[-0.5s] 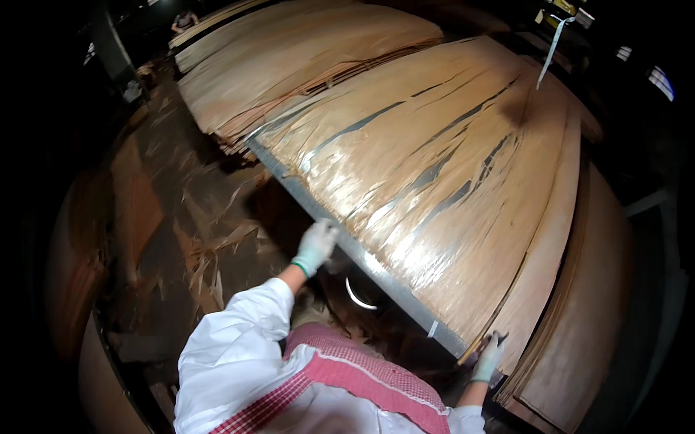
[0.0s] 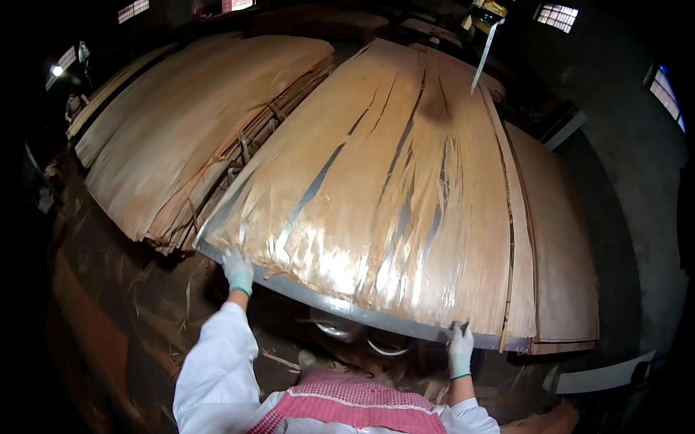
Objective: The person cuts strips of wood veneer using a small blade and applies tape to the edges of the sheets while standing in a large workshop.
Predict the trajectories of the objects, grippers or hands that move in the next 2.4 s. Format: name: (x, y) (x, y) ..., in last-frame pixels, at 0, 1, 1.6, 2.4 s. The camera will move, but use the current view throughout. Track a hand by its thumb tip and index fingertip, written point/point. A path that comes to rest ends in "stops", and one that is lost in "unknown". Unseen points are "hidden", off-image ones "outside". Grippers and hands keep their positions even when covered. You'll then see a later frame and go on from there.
small dark blade: (464, 328) (360, 258) (322, 231) (381, 320)
split glossy wood veneer sheet: (375, 174) (363, 176) (353, 174) (343, 203)
left hand: (246, 255)/(237, 245) (253, 256)/(252, 244) (250, 255)/(253, 248) (245, 283)/(244, 276)
right hand: (458, 325)/(456, 323) (353, 258)/(346, 266) (321, 233)/(316, 240) (362, 317)/(360, 324)

